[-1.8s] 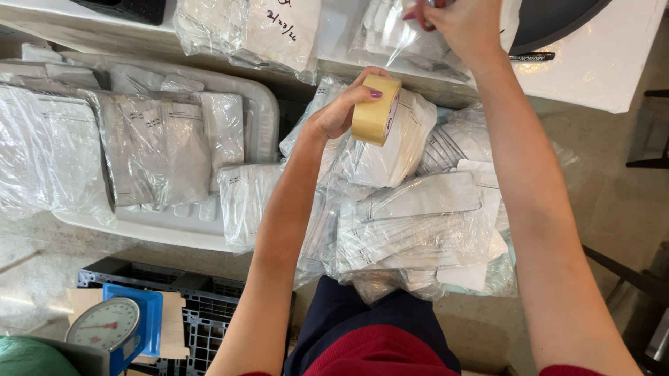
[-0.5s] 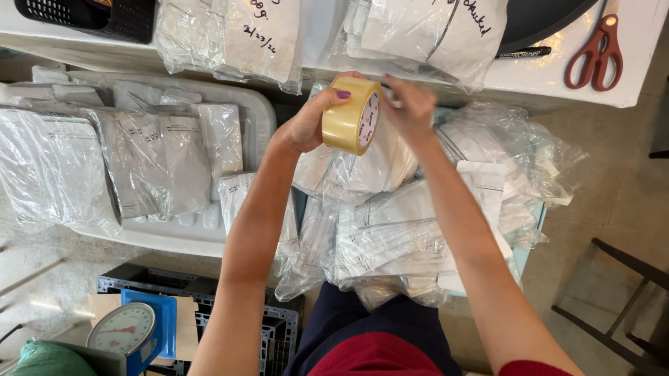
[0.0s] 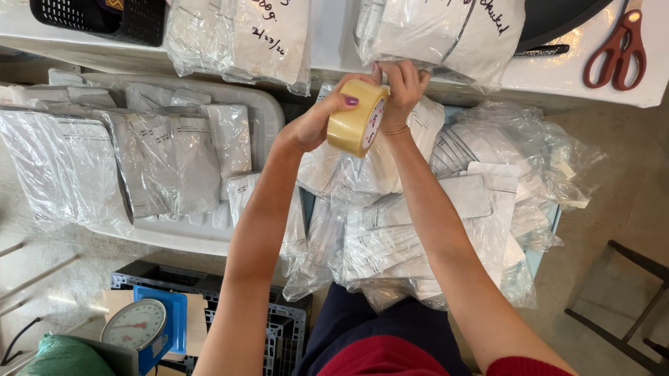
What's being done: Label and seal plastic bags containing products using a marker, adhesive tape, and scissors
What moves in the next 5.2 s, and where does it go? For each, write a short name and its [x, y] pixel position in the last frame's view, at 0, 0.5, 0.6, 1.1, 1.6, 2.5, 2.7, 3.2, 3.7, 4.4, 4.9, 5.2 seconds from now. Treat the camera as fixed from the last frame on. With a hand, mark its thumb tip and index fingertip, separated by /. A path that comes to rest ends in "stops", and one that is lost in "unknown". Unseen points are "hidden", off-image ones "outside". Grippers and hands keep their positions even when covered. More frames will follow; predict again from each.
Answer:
roll of clear yellowish tape: [358, 117] [350, 110] [352, 108] [351, 109] [372, 96] [379, 92] [376, 93] [381, 92] [387, 95] [387, 72] [386, 90] [406, 90]
plastic bag of white pouches marked 'checked': [439, 29] [437, 34] [437, 32] [437, 32] [444, 25] [460, 17] [455, 20] [455, 23] [462, 21] [477, 12] [479, 16] [492, 13]
left hand: [355, 101]/[371, 85] [345, 107]/[371, 72] [346, 111]/[372, 66] [341, 110]/[369, 66] [372, 105]/[369, 42] [389, 94]/[385, 64] [382, 81]/[388, 58] [392, 51]/[398, 42] [400, 90]/[383, 49] [400, 46]/[404, 18] [404, 76]/[406, 62] [424, 74]/[428, 61]
right hand: [380, 61]/[377, 71] [384, 54]/[388, 69] [385, 55]/[394, 74] [383, 59]/[400, 44] [411, 28]/[410, 30] [428, 44]/[433, 54] [428, 49]/[432, 56] [393, 71]/[416, 26] [369, 51]/[392, 13] [412, 45]/[422, 5] [419, 30]/[424, 1] [457, 35]/[459, 11]

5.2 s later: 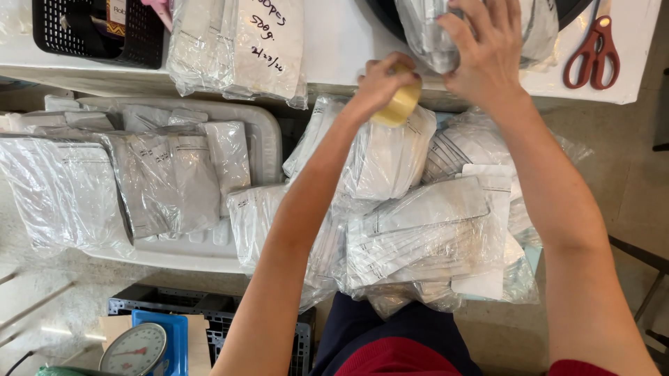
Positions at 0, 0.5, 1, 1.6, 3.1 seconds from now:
roll of clear yellowish tape: [397, 97] [410, 123] [404, 125] [404, 127] [343, 44]
red-handled scissors: [597, 38] [597, 38] [600, 85] [469, 132] [620, 34]
plastic bag of white pouches marked 'checked': [473, 23] [483, 47] [483, 47] [483, 47] [487, 38]
left hand: [414, 81]/[416, 70] [425, 110]/[423, 101] [416, 115]/[418, 100] [415, 116]/[419, 106] [420, 98]/[411, 68]
right hand: [442, 44]/[443, 22] [602, 70]/[615, 67] [588, 119]/[579, 122] [466, 150]/[472, 148] [542, 46]/outside

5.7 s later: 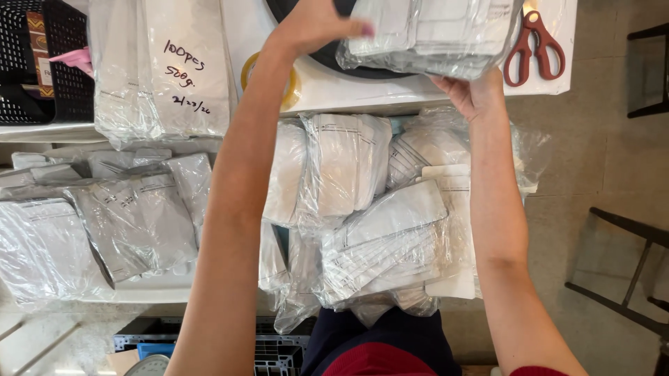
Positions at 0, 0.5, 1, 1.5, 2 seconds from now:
plastic bag of white pouches marked 'checked': [431, 26] [434, 32] [435, 30] [437, 28] [415, 15]
right hand: [478, 63]/[456, 54] [486, 91]/[482, 93] [473, 152]/[462, 154] [468, 2]/outside [327, 30]/outside

